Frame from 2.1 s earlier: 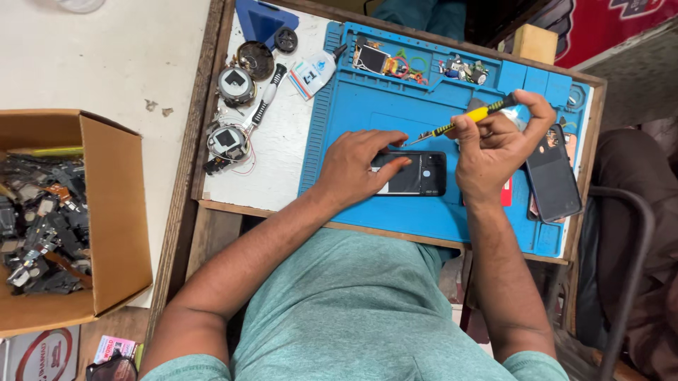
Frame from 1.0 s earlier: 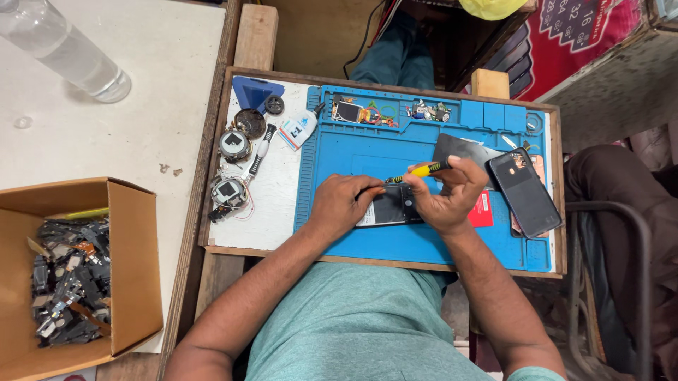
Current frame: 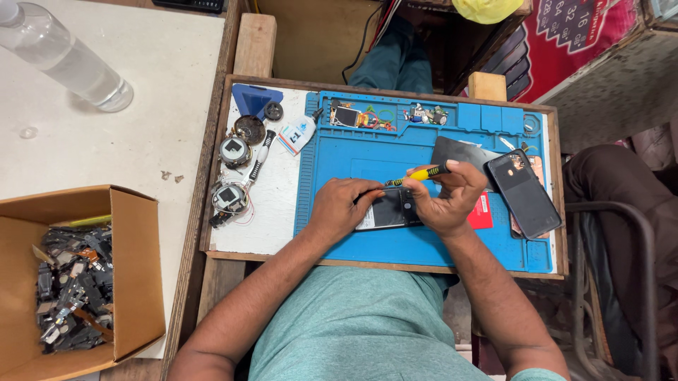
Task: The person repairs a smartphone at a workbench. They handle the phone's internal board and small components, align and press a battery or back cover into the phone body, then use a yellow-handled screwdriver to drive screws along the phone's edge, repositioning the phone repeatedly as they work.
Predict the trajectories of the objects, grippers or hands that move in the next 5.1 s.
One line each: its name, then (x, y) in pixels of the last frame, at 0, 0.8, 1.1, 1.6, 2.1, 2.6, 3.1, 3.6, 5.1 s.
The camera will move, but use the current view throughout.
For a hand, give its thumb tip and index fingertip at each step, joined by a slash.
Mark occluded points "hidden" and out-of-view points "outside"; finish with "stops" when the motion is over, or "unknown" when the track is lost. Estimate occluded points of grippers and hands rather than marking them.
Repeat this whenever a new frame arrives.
yellow and black screwdriver: (417, 176) (418, 176) (419, 176) (422, 174) (434, 166) (432, 163) (430, 164) (439, 159) (422, 167)
left hand: (383, 195)/(381, 188) (382, 194)/(383, 186) (383, 195)/(383, 187) (382, 193)/(384, 184) (364, 164)/(366, 157) (336, 145)/(352, 134) (354, 185)/(355, 181) (354, 176)/(349, 171) (385, 189)/(383, 184)
right hand: (405, 181)/(449, 161) (405, 181)/(446, 162) (406, 181)/(447, 162) (407, 176)/(451, 156) (419, 167)/(463, 148) (417, 165)/(461, 146) (416, 165)/(459, 147) (425, 155)/(469, 137) (411, 168)/(454, 144)

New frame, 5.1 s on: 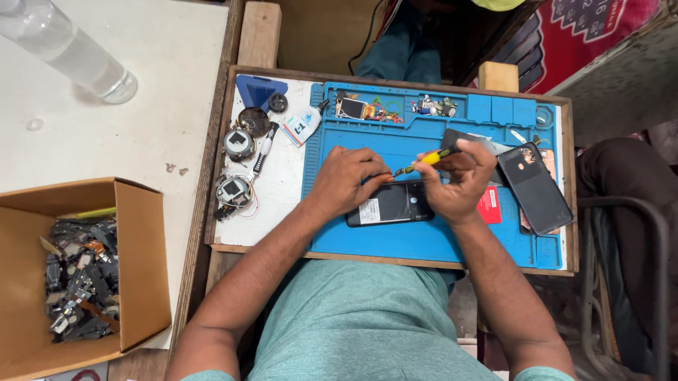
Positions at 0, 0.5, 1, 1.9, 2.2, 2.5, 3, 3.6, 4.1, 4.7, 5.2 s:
yellow and black screwdriver: (428, 160) (432, 160) (444, 160) (440, 161) (440, 161) (440, 162) (440, 160) (457, 150) (451, 152) (448, 155) (442, 166)
left hand: (390, 182)/(387, 177) (389, 181)/(389, 173) (386, 168)/(387, 165) (386, 169)/(388, 167) (388, 171)/(391, 166) (388, 172)/(391, 166) (387, 171)/(388, 166) (366, 155)/(362, 151) (395, 182)/(392, 167) (394, 178)/(392, 170) (391, 178)/(388, 172)
right hand: (416, 161)/(461, 136) (418, 161)/(462, 140) (427, 160)/(480, 147) (427, 165)/(473, 150) (429, 165)/(475, 150) (429, 165)/(477, 152) (428, 164)/(476, 149) (446, 150)/(493, 142) (444, 151)/(488, 140) (442, 158)/(487, 144) (430, 171)/(478, 158)

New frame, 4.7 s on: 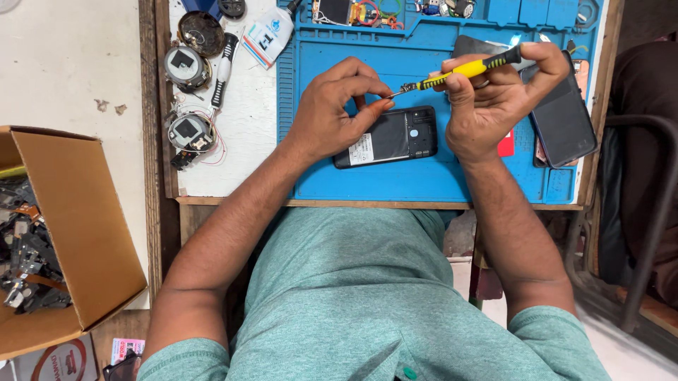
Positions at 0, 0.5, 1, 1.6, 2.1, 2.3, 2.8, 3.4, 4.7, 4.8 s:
yellow and black screwdriver: (462, 72) (455, 88) (443, 95) (442, 92) (519, 139) (492, 148) (459, 149) (445, 144) (440, 146) (448, 139)
black opened smartphone with white label: (385, 138) (385, 138) (385, 138) (370, 141) (388, 136) (393, 136) (388, 136) stops
left hand: (391, 106)/(388, 95) (387, 105)/(384, 97) (388, 111)/(386, 101) (386, 124)/(390, 110) (399, 170)/(415, 111) (395, 170)/(418, 112) (396, 170)/(412, 113) stops
right hand: (453, 76)/(515, 54) (438, 95)/(504, 76) (426, 107)/(484, 90) (427, 103)/(491, 74) (503, 137)/(570, 135) (472, 150)/(533, 144) (442, 153)/(494, 146) (419, 152)/(475, 129) (436, 161)/(467, 139) (429, 140)/(479, 121)

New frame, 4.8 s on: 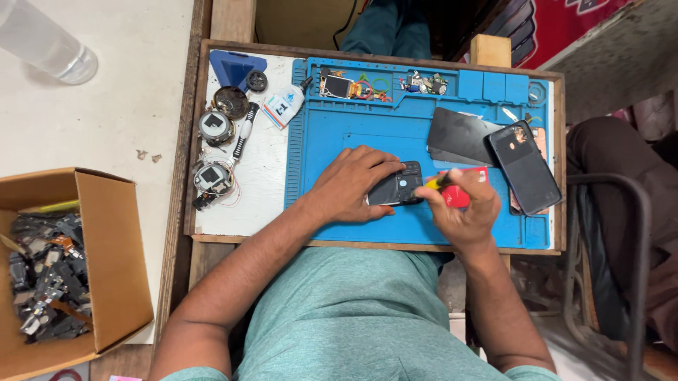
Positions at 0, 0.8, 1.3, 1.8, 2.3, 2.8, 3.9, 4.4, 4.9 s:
yellow and black screwdriver: (432, 184) (428, 186) (429, 189) (449, 188) (463, 184) (477, 186) (448, 142) (376, 96) (408, 95)
black opened smartphone with white label: (382, 186) (381, 188) (383, 186) (386, 185) (378, 195) (381, 198) (365, 190) (380, 189) (382, 194)
left hand: (386, 216)/(401, 166) (386, 216)/(400, 167) (391, 216)/(401, 169) (392, 213)/(406, 162) (401, 206)/(395, 150) (409, 200)/(399, 160) (335, 188)/(336, 164) (362, 217)/(350, 163) (353, 153)/(344, 116)
right hand: (416, 186)/(456, 169) (411, 191)/(446, 175) (419, 195)/(444, 175) (434, 189)/(481, 172) (448, 185)/(493, 168) (460, 186)/(510, 171) (434, 145)/(481, 132) (365, 101)/(394, 81) (397, 98)/(439, 77)

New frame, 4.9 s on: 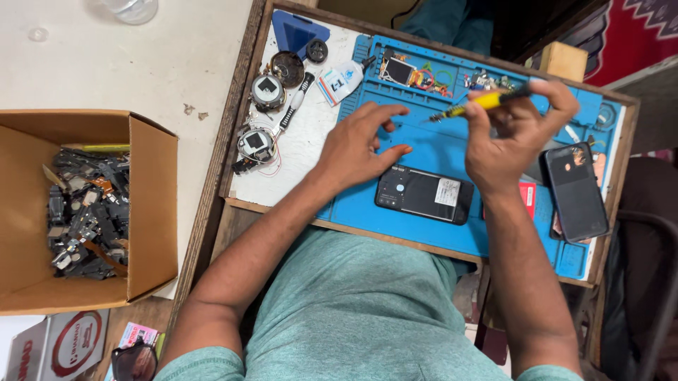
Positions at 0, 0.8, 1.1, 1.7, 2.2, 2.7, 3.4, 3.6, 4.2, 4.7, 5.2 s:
yellow and black screwdriver: (484, 103) (496, 144) (493, 144) (487, 152) (484, 158) (480, 162) (490, 157) (486, 157) (486, 152) (483, 155) (481, 158)
left hand: (407, 153)/(406, 112) (427, 169)/(429, 151) (428, 169)/(426, 161) (425, 163)/(426, 155) (426, 165)/(428, 158) (426, 169)/(425, 162) (425, 168)/(422, 162) (425, 170)/(420, 163) (427, 166)/(414, 159) (428, 170)/(415, 164) (426, 171)/(418, 165)
right hand: (470, 103)/(526, 90) (485, 137)/(541, 129) (484, 138)/(539, 130) (475, 151)/(536, 144) (468, 153)/(527, 150) (462, 161)/(521, 157) (476, 152)/(540, 145) (471, 152)/(533, 146) (472, 149)/(534, 143) (470, 152)/(529, 144) (467, 156)/(526, 149)

